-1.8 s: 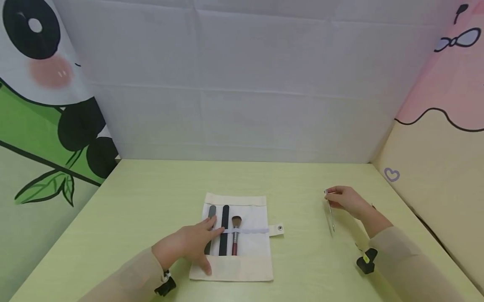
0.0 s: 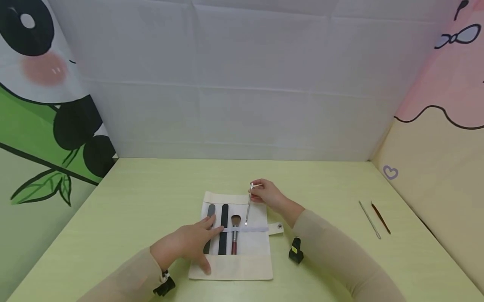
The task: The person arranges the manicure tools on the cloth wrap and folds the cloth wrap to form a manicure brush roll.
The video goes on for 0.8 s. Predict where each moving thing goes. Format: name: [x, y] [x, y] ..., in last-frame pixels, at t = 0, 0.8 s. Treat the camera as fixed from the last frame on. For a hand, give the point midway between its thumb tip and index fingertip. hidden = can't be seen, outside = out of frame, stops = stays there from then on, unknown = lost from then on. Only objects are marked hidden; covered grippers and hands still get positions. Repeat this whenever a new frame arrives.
silver metal cuticle pusher: [249, 205] [245, 221]
right hand: [244, 187] [237, 201]

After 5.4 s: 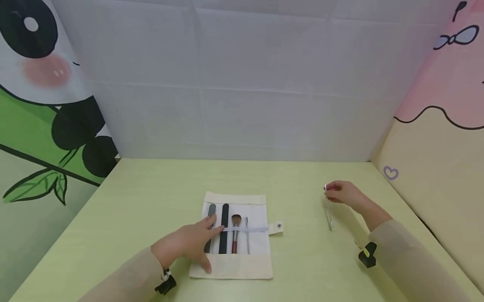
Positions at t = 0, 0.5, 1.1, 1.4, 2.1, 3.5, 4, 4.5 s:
thin silver manicure tool: [328, 208] [283, 201] [255, 205] [252, 208] [253, 219] [257, 227] stops
right hand: [317, 191] [277, 183] [250, 187] [246, 191] [245, 202] [265, 198] [310, 190] [353, 185]

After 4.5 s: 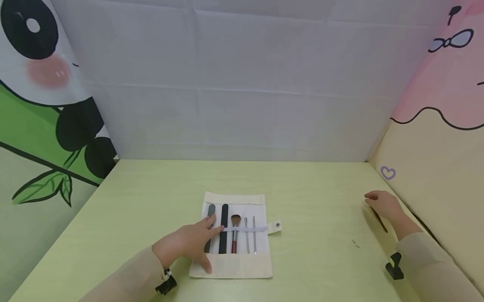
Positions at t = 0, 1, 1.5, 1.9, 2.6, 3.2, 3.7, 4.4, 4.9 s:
silver metal cuticle pusher: [247, 235] [247, 235] [247, 235] [247, 235] [247, 235] [247, 235] [247, 235] [251, 234] [256, 229]
thin silver manicure tool: [254, 235] [254, 235] [254, 235] [254, 235] [254, 235] [254, 235] [254, 235] [256, 231] [258, 226]
thin red nail brush: [377, 216] [362, 213] [290, 198] [259, 213] [257, 229] [261, 233] [260, 237] [262, 232] [268, 225]
right hand: [356, 198] [342, 199] [286, 184] [257, 196] [251, 210] [252, 214] [253, 222] [264, 269] [267, 249]

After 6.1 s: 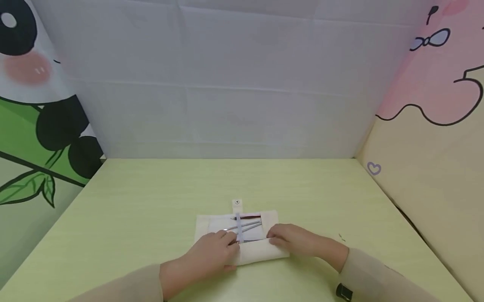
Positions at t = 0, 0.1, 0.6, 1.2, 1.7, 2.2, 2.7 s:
cream cloth tool wrap: [240, 239] [242, 238] [244, 234] [242, 232] [246, 227] stops
left hand: [228, 256] [224, 256] [223, 241] [225, 239] [229, 223] stops
right hand: [263, 239] [262, 236] [262, 242] [259, 227] [249, 215] [241, 206] [240, 222]

